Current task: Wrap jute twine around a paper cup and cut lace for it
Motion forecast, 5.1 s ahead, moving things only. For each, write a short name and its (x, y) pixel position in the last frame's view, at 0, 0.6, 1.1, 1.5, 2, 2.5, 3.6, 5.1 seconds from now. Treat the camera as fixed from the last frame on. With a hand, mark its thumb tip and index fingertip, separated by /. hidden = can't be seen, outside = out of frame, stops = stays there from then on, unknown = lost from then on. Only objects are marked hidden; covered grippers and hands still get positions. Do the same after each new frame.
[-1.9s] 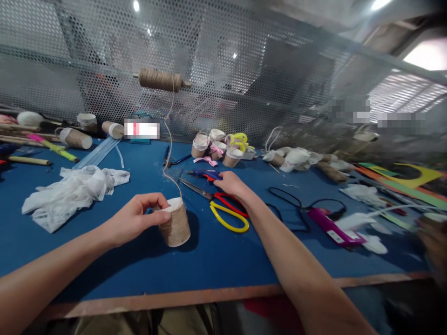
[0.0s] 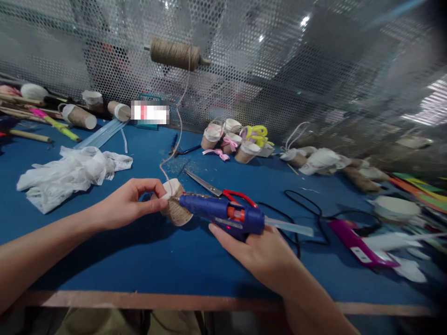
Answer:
blue hot glue gun: (225, 214) (231, 208) (226, 214) (227, 213) (231, 211) (228, 214) (233, 209) (230, 214)
right hand: (220, 226)/(205, 225) (231, 221)/(215, 220) (233, 225)/(209, 223) (230, 224)/(209, 224) (232, 226)/(211, 222) (232, 229)/(208, 226) (232, 227)/(212, 224) (220, 229)/(212, 227)

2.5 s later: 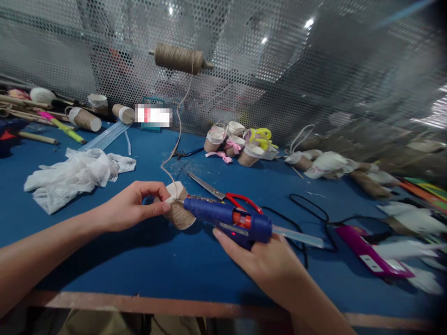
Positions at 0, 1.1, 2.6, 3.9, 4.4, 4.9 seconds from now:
blue hot glue gun: (231, 219) (237, 214) (234, 218) (240, 209) (239, 211) (237, 218)
right hand: (236, 234)/(211, 230) (235, 232)/(215, 228) (223, 234)/(215, 232) (231, 218)/(223, 223) (227, 218)/(224, 230) (227, 232)/(217, 232)

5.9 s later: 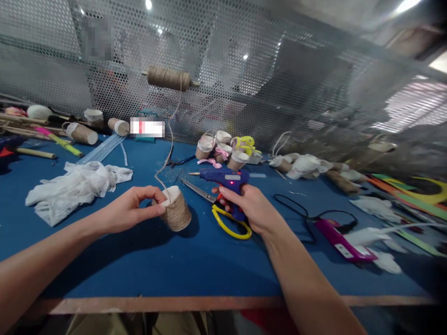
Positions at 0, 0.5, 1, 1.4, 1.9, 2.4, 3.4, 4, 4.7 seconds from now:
twine-wrapped paper cup: (176, 210) (171, 218) (168, 227) (172, 233) (172, 240) (176, 241) (173, 233) (172, 234) (179, 271)
blue hot glue gun: (227, 181) (209, 171) (214, 183) stops
jute twine strand: (170, 151) (170, 151) (165, 152) (183, 155) (180, 155) (187, 157) (182, 157) (184, 154) (192, 167)
left hand: (166, 207)/(161, 213) (163, 212)/(159, 215) (163, 215)/(160, 217) (164, 220)/(159, 220) (164, 225)/(160, 228) (164, 235)/(167, 225) (171, 220)/(170, 223) (176, 219)/(173, 225) (182, 261)/(175, 262)
right hand: (216, 187)/(217, 193) (212, 175)/(213, 174) (167, 196)/(171, 200) (185, 203)/(188, 203) (185, 209)/(192, 212) (184, 217)/(192, 216) (182, 215)/(187, 218) (181, 215)/(185, 218) (189, 123)/(187, 122)

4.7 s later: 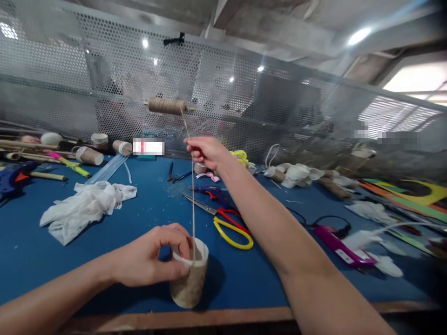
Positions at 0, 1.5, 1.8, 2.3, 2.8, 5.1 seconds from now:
twine-wrapped paper cup: (189, 276) (185, 246) (185, 240) (186, 243) (183, 233) (177, 222)
blue hot glue gun: (217, 195) (217, 195) (217, 195) (209, 190) (211, 191) (220, 226)
jute twine strand: (193, 181) (159, 180) stops
left hand: (191, 267)/(184, 268) (180, 229)/(172, 231) (182, 228)/(174, 232) (184, 235)/(177, 241) (180, 226)/(172, 230) (172, 215)/(169, 221)
right hand: (188, 143)/(186, 142) (176, 172)/(179, 183) (179, 206)/(176, 215) (210, 188)/(211, 188) (212, 193)/(213, 193) (206, 236)/(211, 248)

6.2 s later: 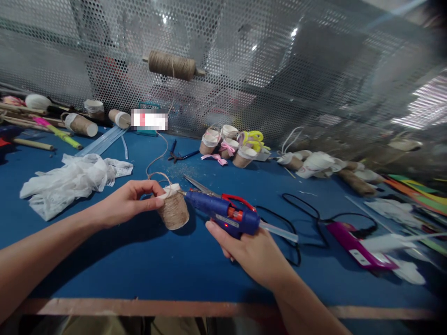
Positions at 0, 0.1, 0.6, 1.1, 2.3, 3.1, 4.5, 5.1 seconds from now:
right hand: (208, 223)/(221, 240) (207, 224)/(217, 239) (210, 221)/(221, 237) (209, 221)/(219, 234) (204, 231)/(218, 249) (209, 223)/(222, 241) (214, 218)/(216, 231) (215, 219)/(222, 231)

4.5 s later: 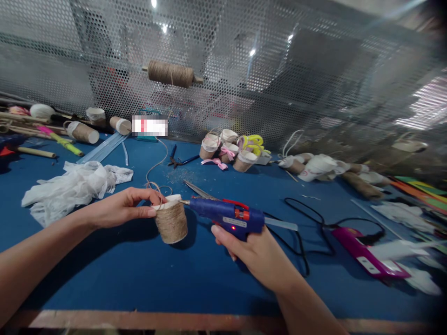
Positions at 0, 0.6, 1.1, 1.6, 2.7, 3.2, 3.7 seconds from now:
twine-wrapped paper cup: (171, 221) (171, 220) (171, 220) (171, 219) (170, 221) (165, 227) (172, 238)
blue hot glue gun: (230, 215) (230, 214) (229, 218) (228, 212) (208, 167) (207, 170) (207, 170)
jute twine strand: (154, 167) (154, 167) (154, 167) (154, 167) (154, 167) (160, 171) (167, 173)
left hand: (161, 211)/(156, 217) (159, 211)/(155, 216) (159, 211)/(156, 216) (160, 212)/(155, 216) (161, 210)/(157, 215) (161, 212)/(156, 215) (162, 222)/(160, 227)
right hand: (213, 225)/(215, 238) (214, 226)/(221, 239) (211, 231)/(213, 244) (212, 223)/(218, 234) (198, 172)/(203, 183) (180, 189)/(185, 196) (192, 204)/(198, 212)

